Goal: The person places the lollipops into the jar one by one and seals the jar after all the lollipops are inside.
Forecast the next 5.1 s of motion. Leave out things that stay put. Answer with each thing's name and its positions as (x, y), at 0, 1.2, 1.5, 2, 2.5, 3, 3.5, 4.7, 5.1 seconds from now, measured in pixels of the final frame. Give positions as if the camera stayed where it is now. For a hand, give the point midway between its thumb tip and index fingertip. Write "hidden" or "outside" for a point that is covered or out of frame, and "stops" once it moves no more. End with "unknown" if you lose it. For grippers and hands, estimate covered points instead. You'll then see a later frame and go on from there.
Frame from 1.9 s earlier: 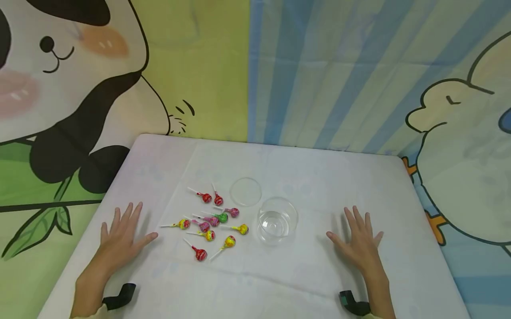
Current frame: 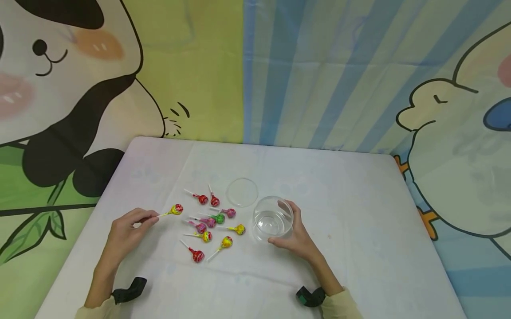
yellow lollipop: (174, 210) (248, 210) (259, 205) (280, 219) (282, 228) (278, 233) stops
left hand: (154, 221) (225, 208) (239, 204) (270, 215) (276, 229) (277, 232) (230, 225) (206, 256) (208, 250)

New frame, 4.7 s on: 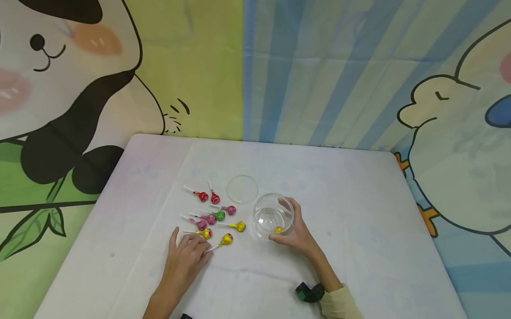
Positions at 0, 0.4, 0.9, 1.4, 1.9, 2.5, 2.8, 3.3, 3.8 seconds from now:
yellow lollipop: (224, 241) (223, 236) (224, 236) (227, 236) (234, 227) (255, 217) (267, 223) (282, 225) (269, 228)
left hand: (207, 254) (208, 247) (209, 246) (208, 239) (208, 227) (232, 215) (250, 219) (270, 222) (271, 224)

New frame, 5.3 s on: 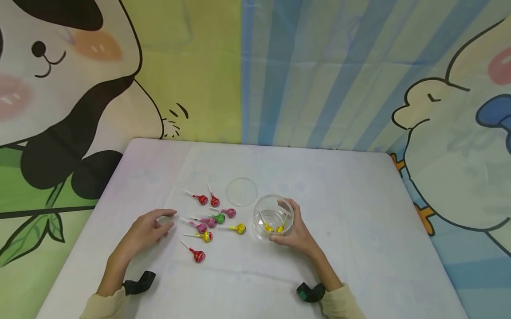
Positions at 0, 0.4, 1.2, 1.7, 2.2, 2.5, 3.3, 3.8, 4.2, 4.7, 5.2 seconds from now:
pink lollipop: (200, 228) (200, 228) (199, 229) (200, 229) (201, 230) (204, 228) (259, 224) (275, 225) (280, 224) stops
left hand: (172, 221) (180, 220) (181, 226) (183, 227) (185, 226) (185, 224) (239, 220) (258, 223) (265, 228) (273, 225) (276, 227)

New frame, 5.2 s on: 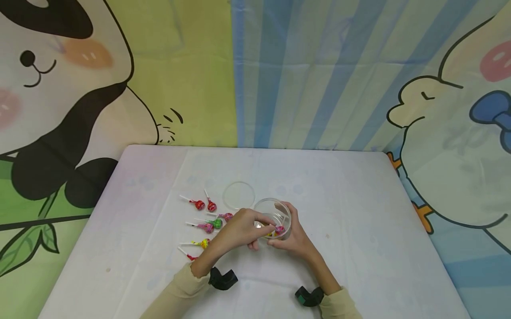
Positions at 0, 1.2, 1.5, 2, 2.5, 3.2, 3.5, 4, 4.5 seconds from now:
red lollipop: (192, 258) (192, 258) (192, 258) (192, 258) (197, 263) (209, 263) (212, 264) (220, 255) (226, 231)
left hand: (273, 230) (207, 236) (177, 247) (178, 255) (179, 255) (189, 263) (196, 265) (195, 256) (200, 235)

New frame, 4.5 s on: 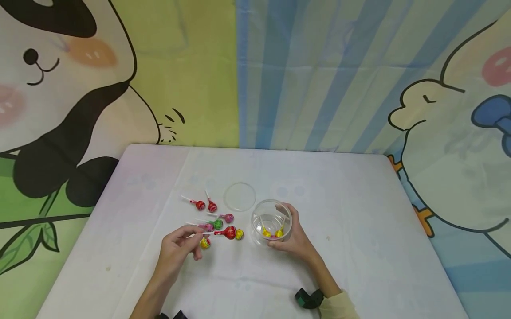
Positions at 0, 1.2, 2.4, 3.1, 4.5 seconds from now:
red lollipop: (228, 232) (272, 229) (282, 228) (274, 232) (272, 226)
left hand: (201, 235) (253, 225) (272, 227) (272, 228) (210, 228)

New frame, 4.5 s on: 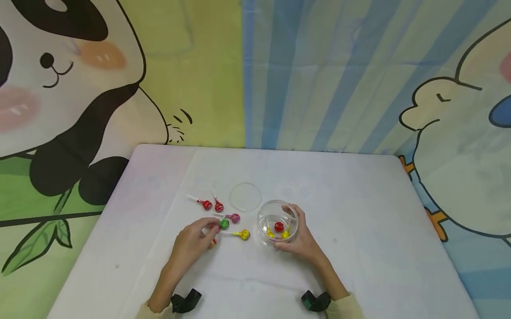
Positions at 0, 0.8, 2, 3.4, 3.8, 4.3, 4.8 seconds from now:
pink lollipop: (213, 227) (213, 227) (238, 225) (284, 224) (284, 224) (272, 232) (277, 235)
left hand: (217, 228) (192, 224) (215, 226) (274, 225) (275, 226) (274, 226) (257, 219)

